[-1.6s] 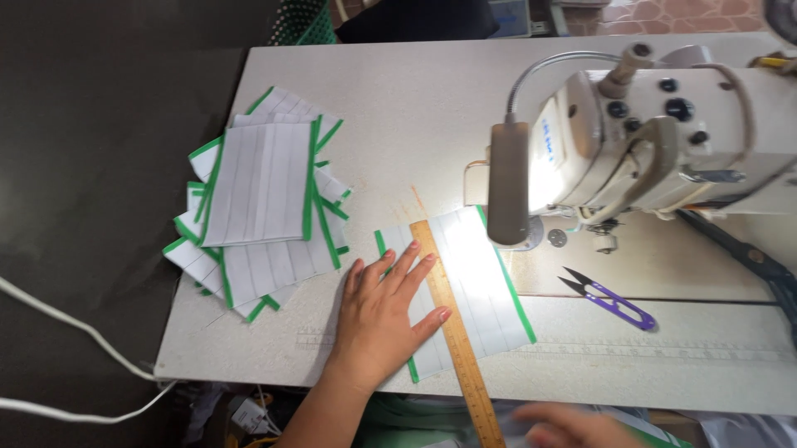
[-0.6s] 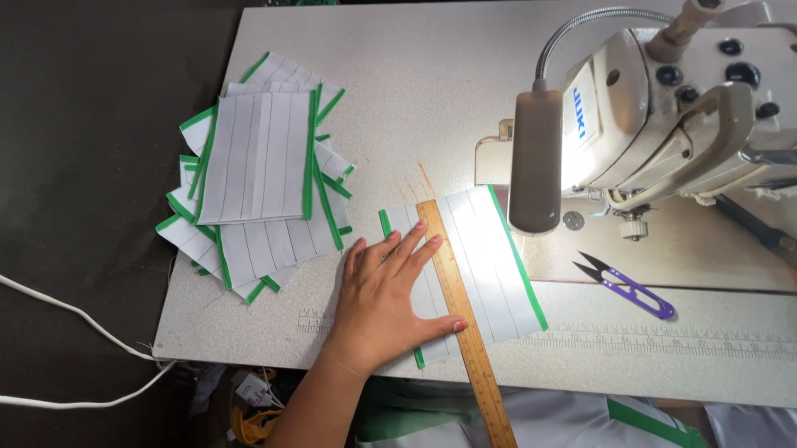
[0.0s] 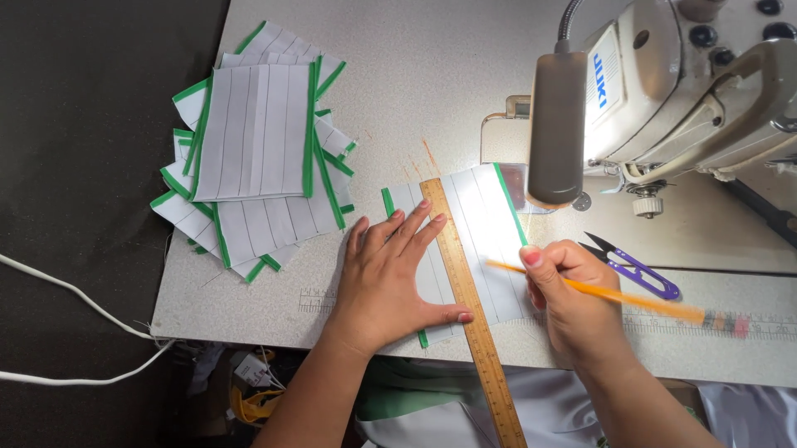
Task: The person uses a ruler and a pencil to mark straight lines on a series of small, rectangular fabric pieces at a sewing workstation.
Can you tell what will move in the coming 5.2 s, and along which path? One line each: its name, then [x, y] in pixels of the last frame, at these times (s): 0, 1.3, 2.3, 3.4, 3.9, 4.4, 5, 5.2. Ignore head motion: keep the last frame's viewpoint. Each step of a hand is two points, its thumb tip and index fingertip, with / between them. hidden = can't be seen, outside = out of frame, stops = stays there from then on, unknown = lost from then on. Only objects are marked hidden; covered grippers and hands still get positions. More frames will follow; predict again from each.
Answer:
wooden ruler: [473, 316] [477, 299] [402, 312] [454, 304] [452, 308] [447, 309] stops
yellow pencil: [616, 296] [517, 373] [597, 345] [494, 340] [506, 346] [564, 248] [559, 253] [557, 255]
striped white fabric piece with green edges: [458, 253] [456, 252] [407, 247] [406, 252] [403, 259] stops
left hand: [472, 320]/[441, 217] [472, 301]/[431, 220] [403, 282]/[413, 232] [456, 303]/[439, 233] [453, 306]/[438, 235] stops
right hand: [530, 251]/[529, 273] [518, 417]/[527, 346] [569, 360]/[550, 388] [472, 330]/[469, 315] [481, 333]/[478, 318] [478, 209]/[494, 246] [474, 212]/[489, 249] [470, 213]/[489, 253]

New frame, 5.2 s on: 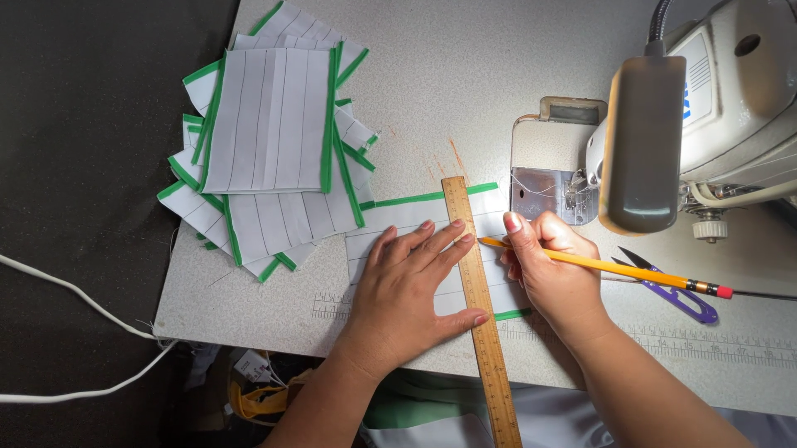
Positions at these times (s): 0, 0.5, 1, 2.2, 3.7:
yellow pencil: [605, 266] [606, 267] [611, 258] [602, 239] [595, 223]
right hand: [510, 216]/[529, 260] [509, 217]/[534, 264] [512, 218]/[541, 266] [501, 209]/[534, 242] [499, 217]/[529, 248]

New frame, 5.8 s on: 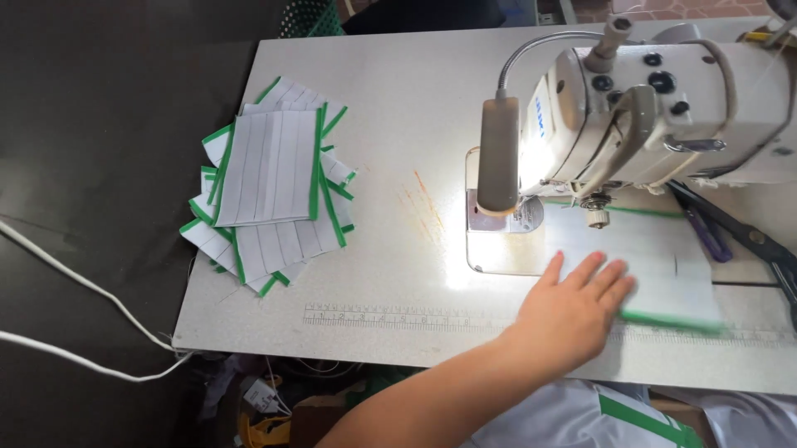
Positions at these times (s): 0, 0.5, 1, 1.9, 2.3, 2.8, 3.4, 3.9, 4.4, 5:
wooden ruler: hidden hidden [644, 358] [435, 324] [432, 312] [430, 319] [459, 310] [541, 329] [522, 255] [413, 296]
yellow pencil: hidden hidden hidden [585, 366] [528, 339] [504, 333] [506, 411] [641, 417] [563, 356] [443, 366]
striped white fabric piece with green edges: [269, 167] [268, 167] [357, 222] [450, 280] [442, 271] [440, 274] [452, 284] [438, 295] [426, 298] [443, 275]
left hand: [632, 326]/[637, 272] [261, 231]/[264, 198] [378, 276]/[380, 282] [425, 296]/[412, 251] [428, 296]/[409, 242] [429, 303]/[414, 244] [436, 309]/[415, 259] [412, 323]/[407, 284] [428, 299]/[409, 275] [413, 271]/[393, 243]

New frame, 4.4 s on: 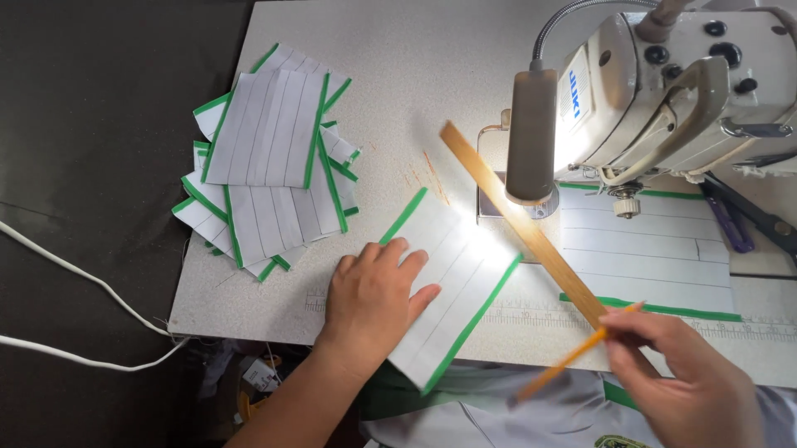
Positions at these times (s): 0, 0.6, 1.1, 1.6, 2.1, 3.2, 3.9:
wooden ruler: [538, 246] [422, 288] [421, 305] [439, 309] stops
yellow pencil: [578, 353] [453, 362] [527, 337] [502, 339] [501, 337] [515, 330] [515, 332]
striped white fabric piece with green edges: [431, 286] [446, 263] stops
left hand: [435, 289]/[416, 264] [420, 260]/[399, 230] [412, 271]/[423, 235] [436, 298]/[419, 232] [445, 311]/[424, 232] stops
right hand: [614, 338]/[604, 317] [472, 360]/[465, 342] [482, 292]/[481, 274] [462, 298]/[466, 276] [461, 297]/[464, 274] [481, 281]/[477, 264] [480, 280]/[476, 267]

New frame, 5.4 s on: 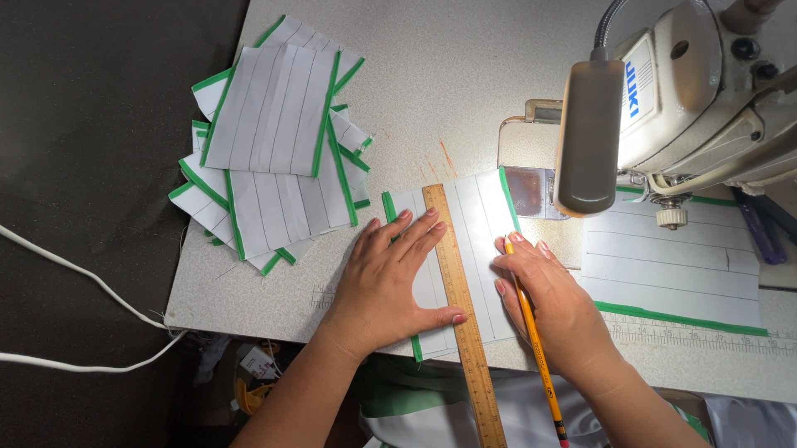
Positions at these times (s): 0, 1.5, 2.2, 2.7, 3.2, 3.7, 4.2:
wooden ruler: [463, 316] [463, 318] [462, 320] [462, 321] [538, 294] [463, 313] [474, 308]
yellow pencil: [536, 340] [591, 303] [586, 305] [636, 314] [587, 361] [507, 364] [505, 380]
striped white fabric piece with green edges: [462, 264] [461, 263] [461, 263] [462, 264] [459, 279] [427, 258] [429, 253]
left hand: [462, 319]/[442, 227] [460, 319]/[439, 227] [460, 319]/[439, 226] [464, 321]/[441, 226] [440, 298]/[432, 265] [433, 274]/[429, 241] [462, 279]/[456, 233]
right hand: [503, 283]/[498, 271] [486, 279]/[521, 312] [485, 280]/[522, 312] [519, 284]/[517, 314] [564, 402]/[567, 328] [497, 404]/[500, 407] [497, 423]/[496, 437]

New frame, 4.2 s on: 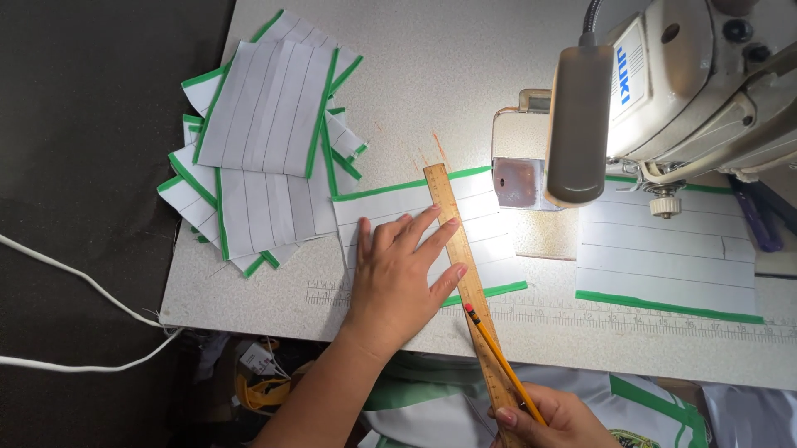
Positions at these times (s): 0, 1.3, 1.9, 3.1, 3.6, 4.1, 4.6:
yellow pencil: [506, 367] [527, 373] [626, 292] [581, 235] [581, 236] [591, 227] [590, 229]
left hand: [461, 267]/[454, 222] [477, 285]/[459, 220] stops
right hand: [498, 410]/[497, 423] [529, 404]/[525, 427] [550, 239]/[528, 227] [505, 193]/[507, 229] [504, 193]/[505, 231] stops

